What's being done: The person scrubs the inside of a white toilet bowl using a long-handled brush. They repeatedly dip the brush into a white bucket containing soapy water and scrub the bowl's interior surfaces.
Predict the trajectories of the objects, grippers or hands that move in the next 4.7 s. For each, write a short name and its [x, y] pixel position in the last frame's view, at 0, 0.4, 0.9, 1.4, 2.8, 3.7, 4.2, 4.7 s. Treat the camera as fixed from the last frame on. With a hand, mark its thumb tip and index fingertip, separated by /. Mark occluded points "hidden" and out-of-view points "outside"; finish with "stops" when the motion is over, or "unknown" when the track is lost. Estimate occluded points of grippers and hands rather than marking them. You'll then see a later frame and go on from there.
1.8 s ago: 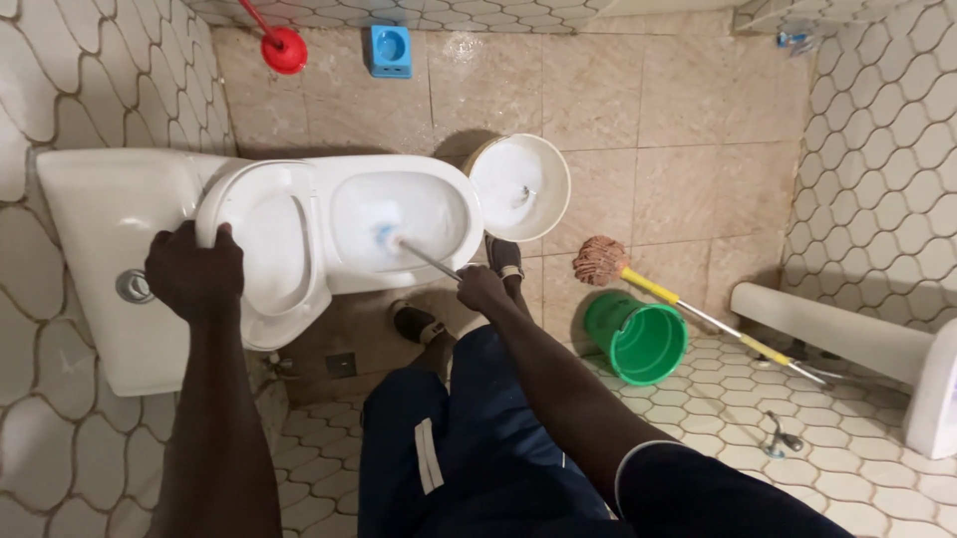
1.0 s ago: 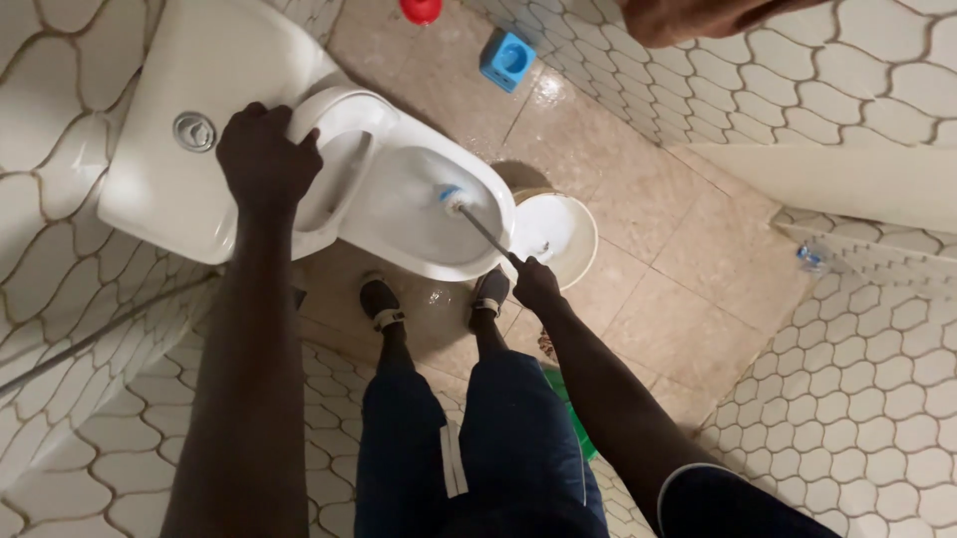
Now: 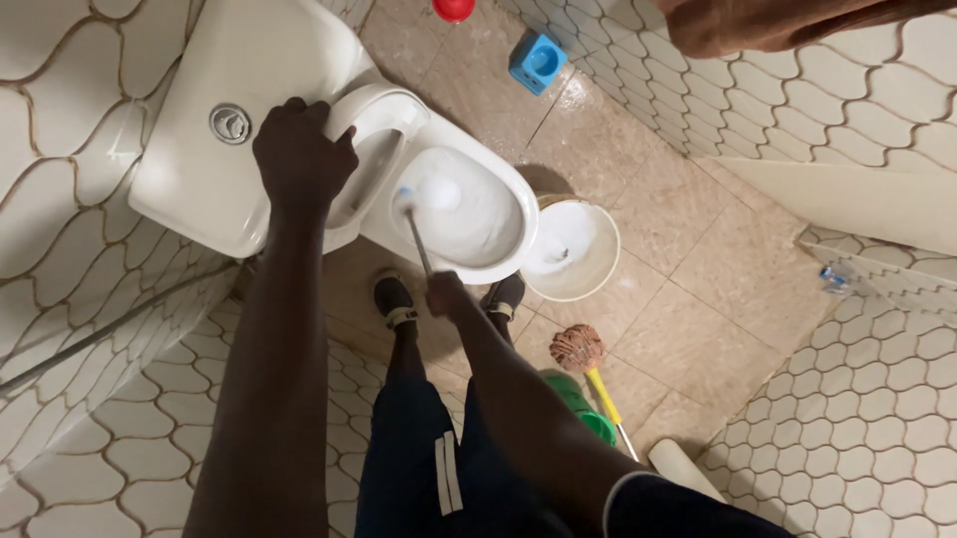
long-handled toilet brush with blue and white bristles: [419, 244] [434, 209] [433, 206] [438, 197] [439, 221] [462, 257] [499, 248] [515, 241]
left hand: [350, 136]/[324, 125] [355, 124]/[329, 100] [358, 120]/[336, 96] [362, 121]/[340, 106] [370, 117]/[351, 96] [365, 115]/[347, 95] stops
right hand: [430, 297]/[436, 294] [430, 271]/[439, 262] [432, 248]/[436, 243] [432, 232]/[431, 237] [436, 268]/[441, 261] [479, 297]/[483, 301] [515, 288]/[512, 285] [540, 289]/[538, 274]

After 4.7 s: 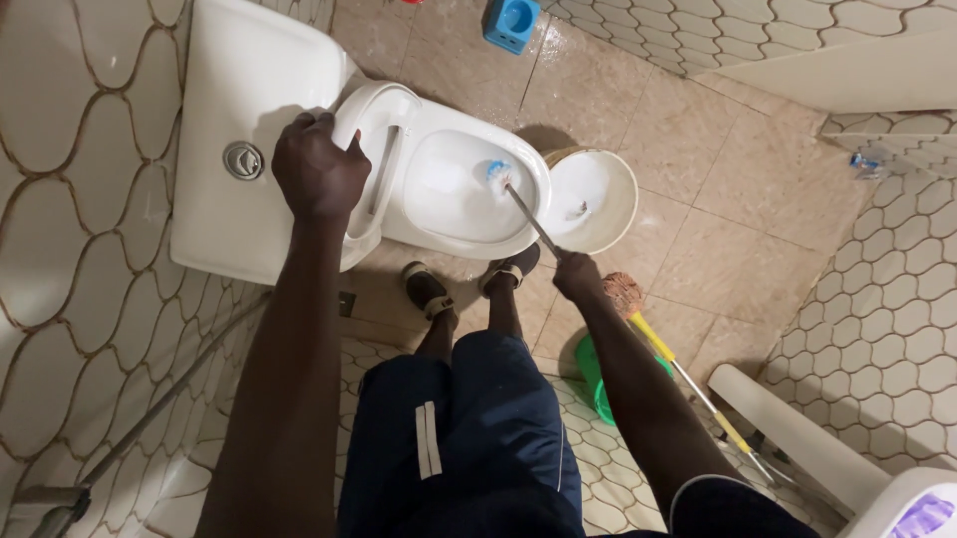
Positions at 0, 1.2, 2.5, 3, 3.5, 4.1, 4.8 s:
long-handled toilet brush with blue and white bristles: [531, 220] [549, 212] [502, 259] [515, 217] [509, 227] [456, 200] [440, 198]
right hand: [564, 263]/[560, 248] [594, 227]/[593, 225] [524, 311]/[520, 292] [538, 276]/[542, 281] [525, 269]/[525, 261] [452, 232]/[452, 237] [445, 244]/[447, 248]

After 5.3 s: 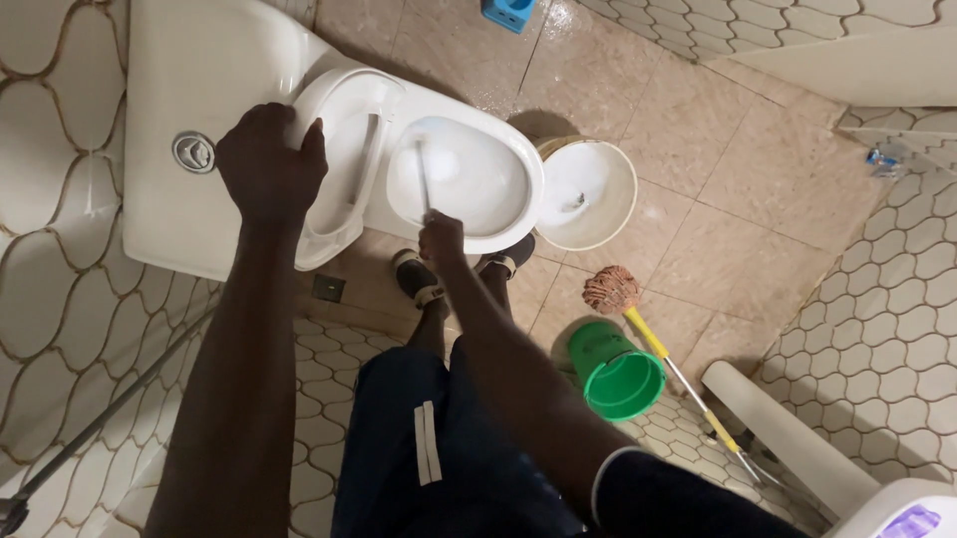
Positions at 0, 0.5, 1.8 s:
long-handled toilet brush with blue and white bristles: [423, 179] [505, 203] [468, 192]
right hand: [426, 218]/[419, 219] [521, 250]/[525, 249] [475, 228]/[474, 225]

